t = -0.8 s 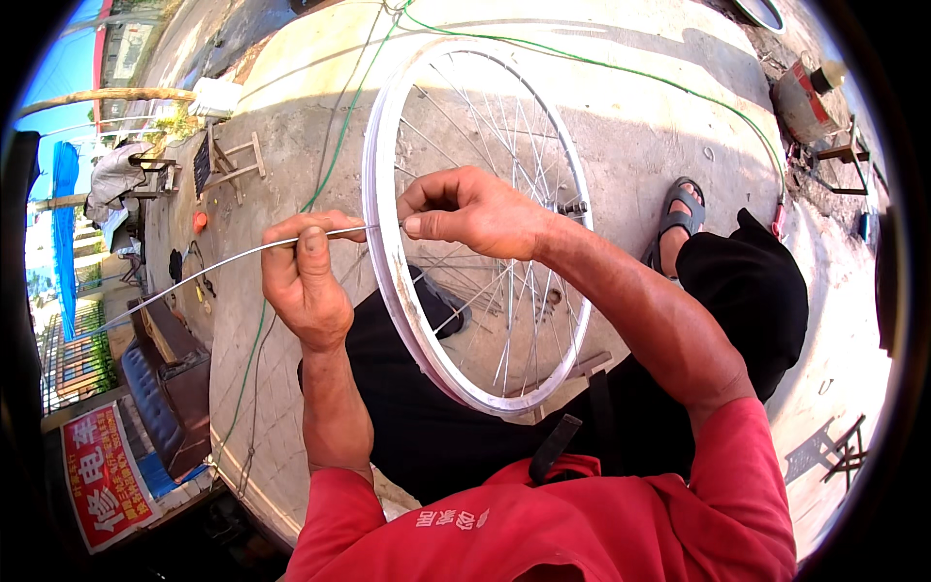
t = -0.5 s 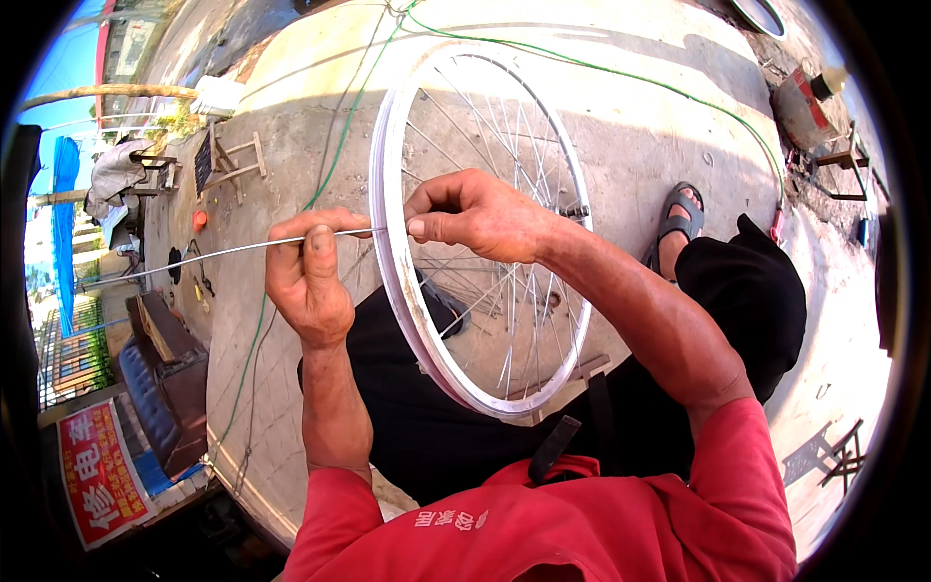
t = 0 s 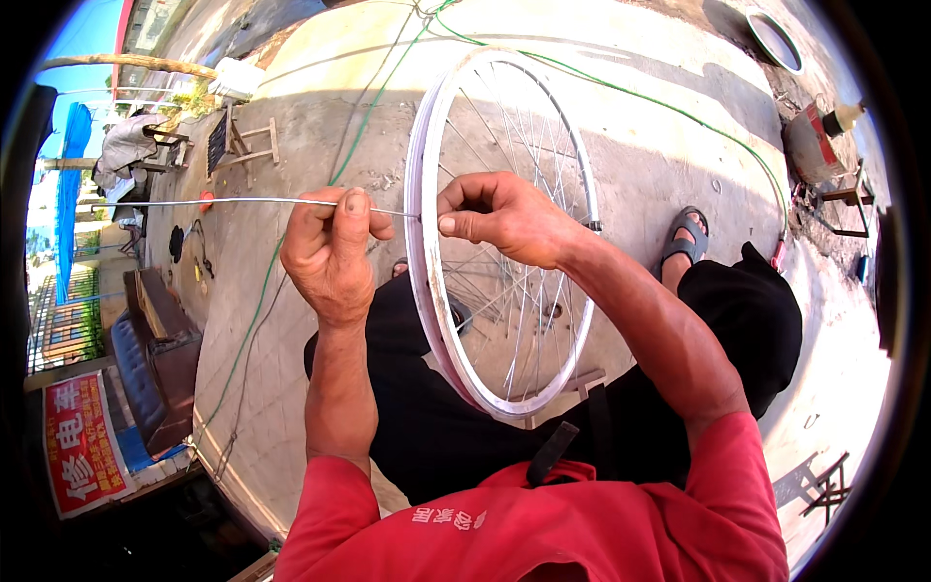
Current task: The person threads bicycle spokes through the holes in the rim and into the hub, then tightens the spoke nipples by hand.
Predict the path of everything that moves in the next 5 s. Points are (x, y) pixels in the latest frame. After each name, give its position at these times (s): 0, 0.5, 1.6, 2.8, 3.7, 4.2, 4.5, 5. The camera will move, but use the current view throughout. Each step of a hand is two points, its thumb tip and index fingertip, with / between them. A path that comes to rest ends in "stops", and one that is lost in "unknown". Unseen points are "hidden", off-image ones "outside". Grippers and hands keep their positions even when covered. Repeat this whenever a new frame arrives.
long loose metal spoke: (255, 199) (239, 173) (270, 169) (275, 182) stops
left hand: (348, 199)/(357, 198) (383, 195)/(382, 195) (388, 173)/(391, 169) (383, 177)/(387, 173) stops

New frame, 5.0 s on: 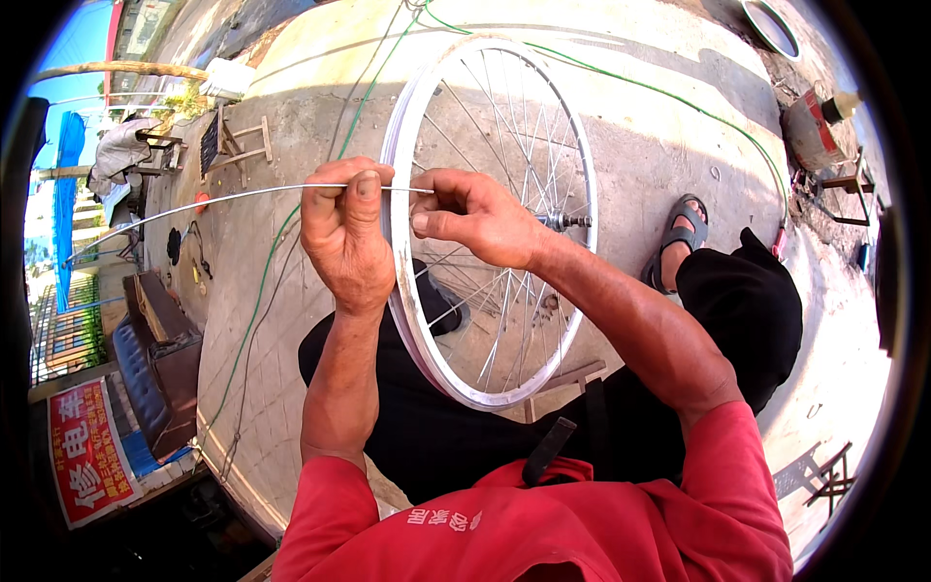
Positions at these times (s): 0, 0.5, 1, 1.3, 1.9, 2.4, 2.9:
silver spoked bicycle wheel: (493, 230) (495, 236) (494, 244) (492, 244) (487, 254) (447, 246) (461, 235)
long loose metal spoke: (253, 191) (247, 176) (259, 159) (253, 162) (257, 152) (258, 184) hidden
left hand: (364, 180)/(369, 172) (365, 164)/(369, 158) (371, 157)/(377, 153) (364, 155)/(367, 152) (378, 153)/(385, 150) (327, 178)/(335, 181) (349, 237)/(355, 242)
right hand: (410, 218)/(412, 220) (423, 207)/(418, 213) (569, 212)/(564, 203) (577, 267)/(579, 250) (499, 307)/(485, 272) (460, 335)/(446, 302) (472, 317)/(470, 301)

